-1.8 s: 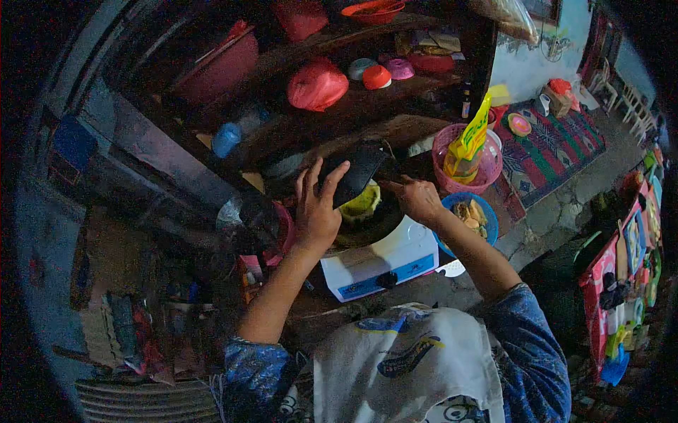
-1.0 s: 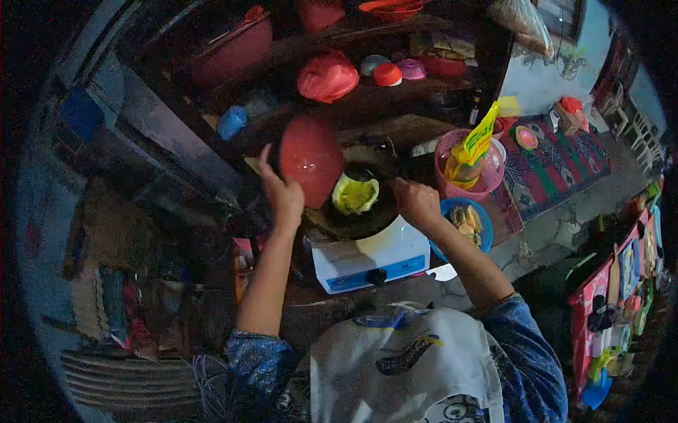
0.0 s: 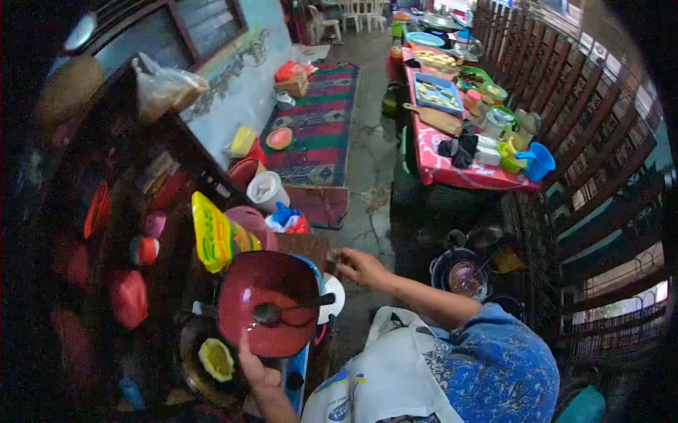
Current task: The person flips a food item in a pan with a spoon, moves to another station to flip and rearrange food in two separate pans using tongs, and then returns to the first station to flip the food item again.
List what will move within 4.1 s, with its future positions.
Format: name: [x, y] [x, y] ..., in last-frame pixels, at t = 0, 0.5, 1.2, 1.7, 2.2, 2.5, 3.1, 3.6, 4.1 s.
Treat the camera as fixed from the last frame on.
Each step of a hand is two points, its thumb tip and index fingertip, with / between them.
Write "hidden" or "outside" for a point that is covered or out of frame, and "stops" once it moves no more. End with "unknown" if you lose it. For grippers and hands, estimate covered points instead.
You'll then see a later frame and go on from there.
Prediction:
red bowl with black outside: [269, 304] [391, 134] [432, 97] [433, 85] [429, 77] hidden hidden hidden hidden
metal spoon: [289, 309] [403, 142] [431, 101] [435, 88] [430, 78] hidden hidden hidden hidden
black tongs: hidden hidden hidden [474, 81] [474, 81] [474, 81] hidden hidden [493, 57]
left hand: [240, 325]/[251, 312] [347, 153]/[360, 155] [418, 102]/[417, 107] [427, 99]/[421, 105] [362, 90]/[362, 93] [342, 83]/[341, 85] [343, 81]/[341, 83] [356, 68]/[354, 71] [360, 57]/[359, 60]
right hand: [336, 264]/[335, 253] [425, 231]/[424, 226] [428, 150]/[430, 149] [425, 117]/[427, 120] [449, 59]/[449, 60] [457, 67]/[457, 69] [468, 76]/[481, 85] [476, 92]/[489, 95] [490, 59]/[496, 60]

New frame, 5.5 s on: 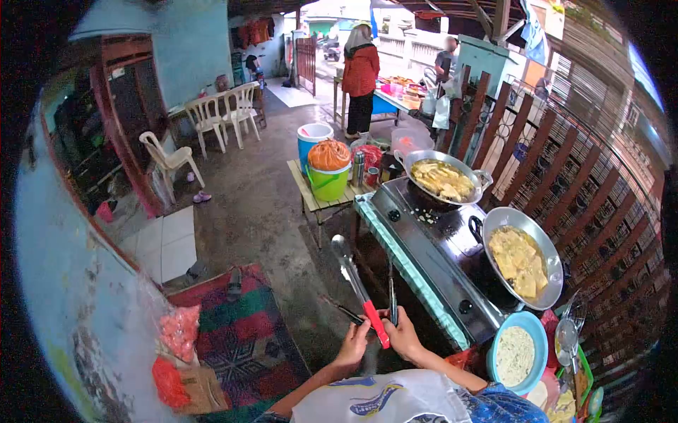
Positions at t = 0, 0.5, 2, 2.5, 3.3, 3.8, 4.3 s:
steel tongs with red handle: [360, 291] [358, 196] [331, 185] [421, 173] [485, 233] [431, 185] [397, 154]
black tongs: [373, 305] [369, 229] [506, 256] [554, 289] [533, 285] [523, 222] [463, 189]
flat battered tempeh slice: hidden hidden [523, 281] [523, 281] [528, 270] [519, 247] hidden
left hand: [365, 317]/[371, 313] [362, 229]/[355, 216] [323, 200]/[334, 203] [395, 196]/[398, 176] [461, 235]/[471, 213] [408, 194]/[415, 170] [376, 158]/[384, 140]
right hand: [382, 317]/[383, 311] [366, 231]/[371, 226] [526, 268]/[494, 254] [554, 305]/[572, 300] [537, 301]/[548, 296] [527, 237]/[538, 219] [469, 203]/[475, 186]

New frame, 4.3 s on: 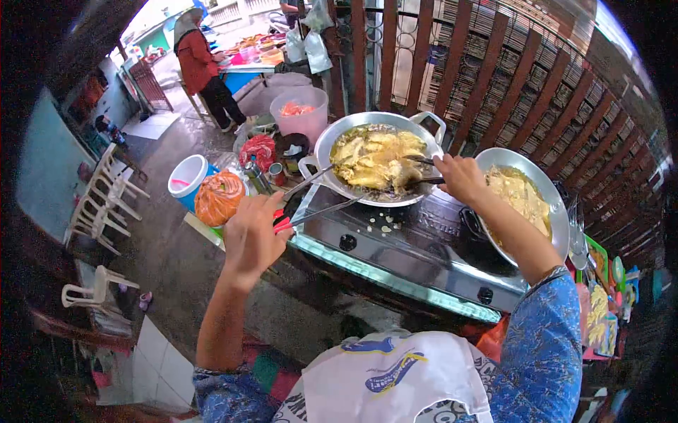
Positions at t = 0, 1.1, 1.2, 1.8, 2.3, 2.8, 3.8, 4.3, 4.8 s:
steel tongs with red handle: [316, 199] [326, 178] [326, 177] [323, 178] [321, 172] [319, 171] [324, 168] [318, 166] [306, 158]
black tongs: [426, 170] [433, 157] [433, 155] [430, 147] [432, 152] [430, 151] [438, 162] [440, 175] [453, 160]
battered banana fritter: [400, 172] [401, 163] [400, 161] [397, 155] [398, 157] [393, 159] [402, 166] [401, 173] [394, 176]
battered banana fritter: [368, 178] [366, 167] [367, 166] [363, 166] [363, 164] [362, 163] [363, 169] [360, 167] [354, 160]
left hand: [288, 228]/[281, 190] [297, 185]/[308, 172] [296, 185]/[308, 171] [290, 186]/[301, 174] [289, 179]/[297, 168] [280, 173]/[294, 161] [287, 168]/[301, 157] [289, 165]/[300, 154] [275, 166]/[287, 146]
right hand: [443, 186]/[441, 159] [454, 163]/[444, 143] [454, 159]/[442, 141] [453, 148]/[442, 131] [455, 152]/[444, 135] [450, 146]/[441, 136] [464, 161]/[455, 143] [467, 180]/[465, 165] [469, 171]/[471, 148]

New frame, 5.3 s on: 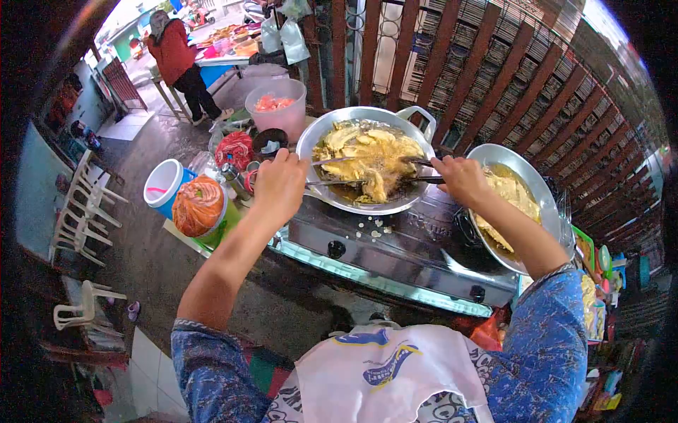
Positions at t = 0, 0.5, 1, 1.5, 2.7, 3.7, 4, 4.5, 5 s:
steel tongs with red handle: [323, 172] [312, 169] [301, 162] [338, 186] [328, 182] [348, 172] [365, 170] [369, 172] [355, 171]
black tongs: [426, 170] [441, 166] [430, 190] [431, 180] [438, 168] [450, 193] [458, 192] [463, 201] [466, 197]
battered banana fritter: [381, 180] [392, 174] [392, 181] [392, 181] [385, 162] [406, 175] [419, 180] [427, 187] [421, 184]
battered banana fritter: [343, 169] [339, 163] [344, 181] [344, 181] [345, 175] [359, 188] stops
left hand: [294, 176]/[299, 165] [286, 174]/[288, 165] [267, 176]/[271, 153] [313, 199]/[321, 173] [289, 195]/[297, 177] [303, 179]/[315, 157] [329, 166]/[340, 156] [328, 168]/[340, 157] [317, 177]/[327, 154]
right hand: [441, 186]/[438, 159] [467, 176]/[455, 151] [449, 206]/[443, 175] [453, 198]/[451, 165] [465, 181]/[459, 158] [470, 208]/[464, 182] [484, 208]/[479, 182] [494, 220]/[489, 197] [496, 215]/[492, 192]

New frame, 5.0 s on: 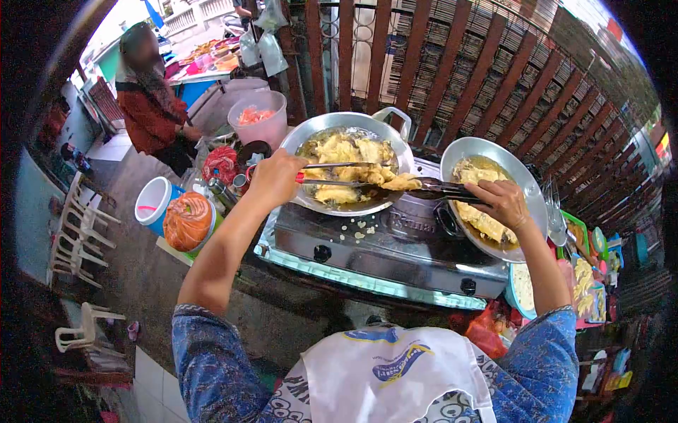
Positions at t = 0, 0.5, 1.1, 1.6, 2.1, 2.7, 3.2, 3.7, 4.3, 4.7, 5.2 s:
steel tongs with red handle: [331, 174] [322, 171] [320, 173] [317, 175] [311, 169] [336, 171] [345, 175] [325, 176] [312, 171] [342, 173] [547, 244]
black tongs: [443, 190] [436, 190] [445, 189] [455, 183] [464, 173] [445, 170] [465, 179] [467, 155] [421, 158] [428, 145] [583, 308]
battered banana fritter: [394, 181] [383, 179] [388, 180] [393, 172] [409, 161] [402, 167] [418, 170] [418, 153] [407, 153] [413, 171] hidden
left hand: [295, 183]/[303, 160] [285, 176]/[294, 159] [285, 181]/[293, 162] [284, 186]/[290, 166] [274, 180]/[278, 162] [316, 182]/[316, 162] [319, 175]/[324, 171] [292, 176]/[301, 166] [277, 181]/[286, 157] [299, 196]/[296, 162] [544, 259]/[538, 257]
right hand: [476, 205]/[468, 182] [472, 204]/[463, 183] [478, 205]/[472, 183] [478, 201]/[477, 178] [483, 190]/[485, 166] [468, 180]/[467, 174] [487, 184]/[485, 190] [484, 159]/[482, 164] [433, 166]/[456, 170] [442, 160]/[463, 166] [589, 317]/[569, 315]

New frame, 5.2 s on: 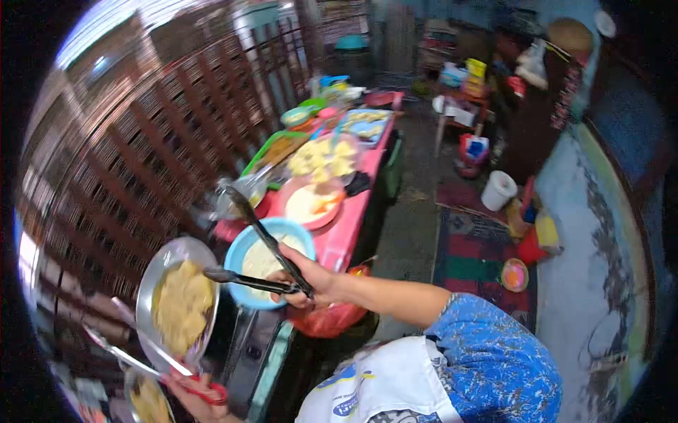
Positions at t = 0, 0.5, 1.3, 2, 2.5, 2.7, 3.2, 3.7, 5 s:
steel tongs with red handle: [157, 357] [382, 146] [415, 77] [388, 53] [384, 48] [384, 54] [387, 54] [388, 54] [406, 42]
black tongs: [263, 259] [417, 161] [435, 80] [398, 55] [397, 55] [398, 61] [398, 59] [399, 60] [414, 50]
black stove knob: hidden hidden hidden [441, 54] [443, 64] [442, 62] [440, 62] [444, 67] [440, 54]
left hand: [165, 371]/[176, 355] [405, 165]/[402, 167] [431, 82]/[429, 82] [398, 57]/[395, 57] [395, 54]/[391, 54] [394, 59]/[391, 59] [395, 57]/[391, 58] [395, 57]/[392, 58] [409, 48]/[409, 48]
right hand: [283, 241]/[265, 287] [430, 152]/[405, 167] [444, 75]/[440, 86] [441, 69]/[441, 72] [443, 70]/[445, 72] [443, 69]/[445, 71] [443, 68]/[446, 71] [445, 72]/[447, 74] [452, 49]/[454, 49]

